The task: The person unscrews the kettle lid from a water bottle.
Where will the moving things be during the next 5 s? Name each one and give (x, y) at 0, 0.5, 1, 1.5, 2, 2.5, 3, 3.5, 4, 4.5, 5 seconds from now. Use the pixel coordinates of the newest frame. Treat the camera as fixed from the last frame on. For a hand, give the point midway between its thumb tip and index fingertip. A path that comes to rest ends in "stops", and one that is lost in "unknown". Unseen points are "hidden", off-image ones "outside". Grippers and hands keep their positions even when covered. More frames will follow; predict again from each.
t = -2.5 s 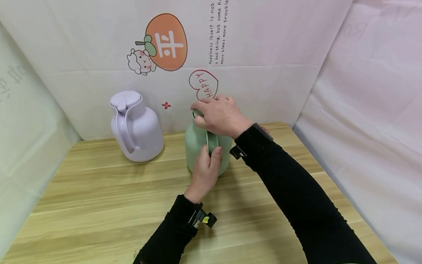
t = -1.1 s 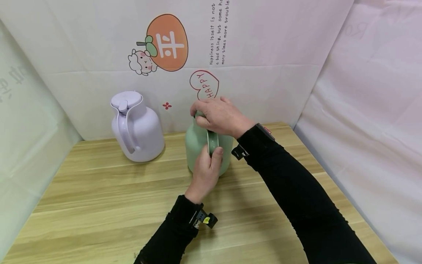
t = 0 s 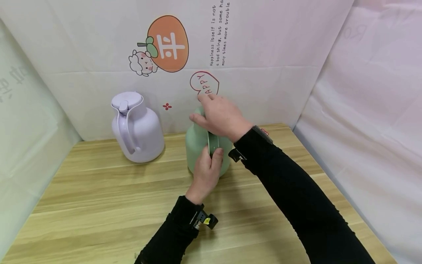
right hand: (199, 110) (206, 118) (209, 118) (209, 117) (209, 117) (209, 117) (207, 116) (205, 112) (198, 106) (204, 115) (206, 117)

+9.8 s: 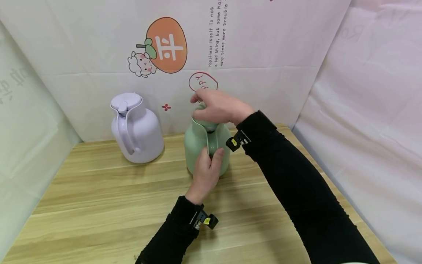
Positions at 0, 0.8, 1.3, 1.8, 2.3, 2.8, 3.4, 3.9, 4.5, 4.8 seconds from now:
right hand: (198, 108) (200, 112) (199, 114) (198, 116) (199, 118) (199, 119) (198, 119) (200, 119) (201, 119) (199, 105)

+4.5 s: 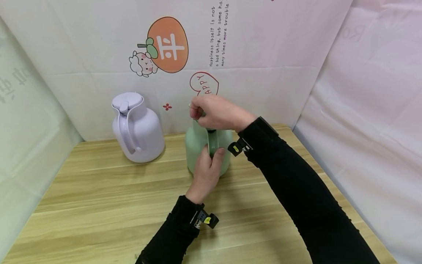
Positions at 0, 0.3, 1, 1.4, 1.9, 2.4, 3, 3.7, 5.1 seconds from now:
right hand: (202, 119) (200, 105) (200, 109) (198, 110) (195, 110) (195, 113) (196, 116) (203, 114) (210, 113)

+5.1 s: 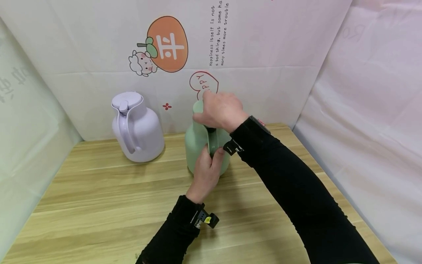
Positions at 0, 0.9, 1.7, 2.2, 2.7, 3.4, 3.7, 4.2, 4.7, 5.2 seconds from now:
green thermos kettle: (208, 143) (208, 142) (209, 141) (209, 141) (209, 141) (209, 140) (209, 140) (209, 140) (210, 137) (210, 133)
green and white kettle lid: (206, 111) (208, 98) (227, 91) (241, 98) (246, 115) (244, 133) (244, 136) (245, 139) stops
left hand: (224, 154) (223, 152) (225, 151) (226, 149) (226, 148) (226, 149) (226, 149) (225, 149) (225, 145) (224, 141)
right hand: (209, 113) (210, 90) (234, 80) (250, 88) (254, 107) (252, 127) (252, 131) (252, 139) stops

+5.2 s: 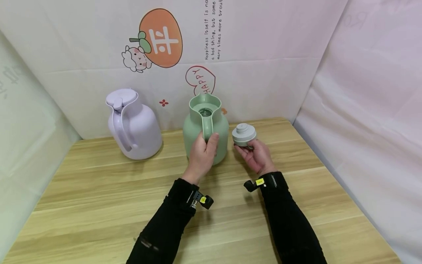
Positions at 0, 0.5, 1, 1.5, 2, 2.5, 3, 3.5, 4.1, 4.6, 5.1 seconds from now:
green thermos kettle: (206, 130) (206, 127) (206, 123) stops
left hand: (220, 137) (220, 133) (220, 129) (220, 127) stops
right hand: (250, 138) (250, 139) (250, 139) (248, 140) (246, 141) (245, 143) stops

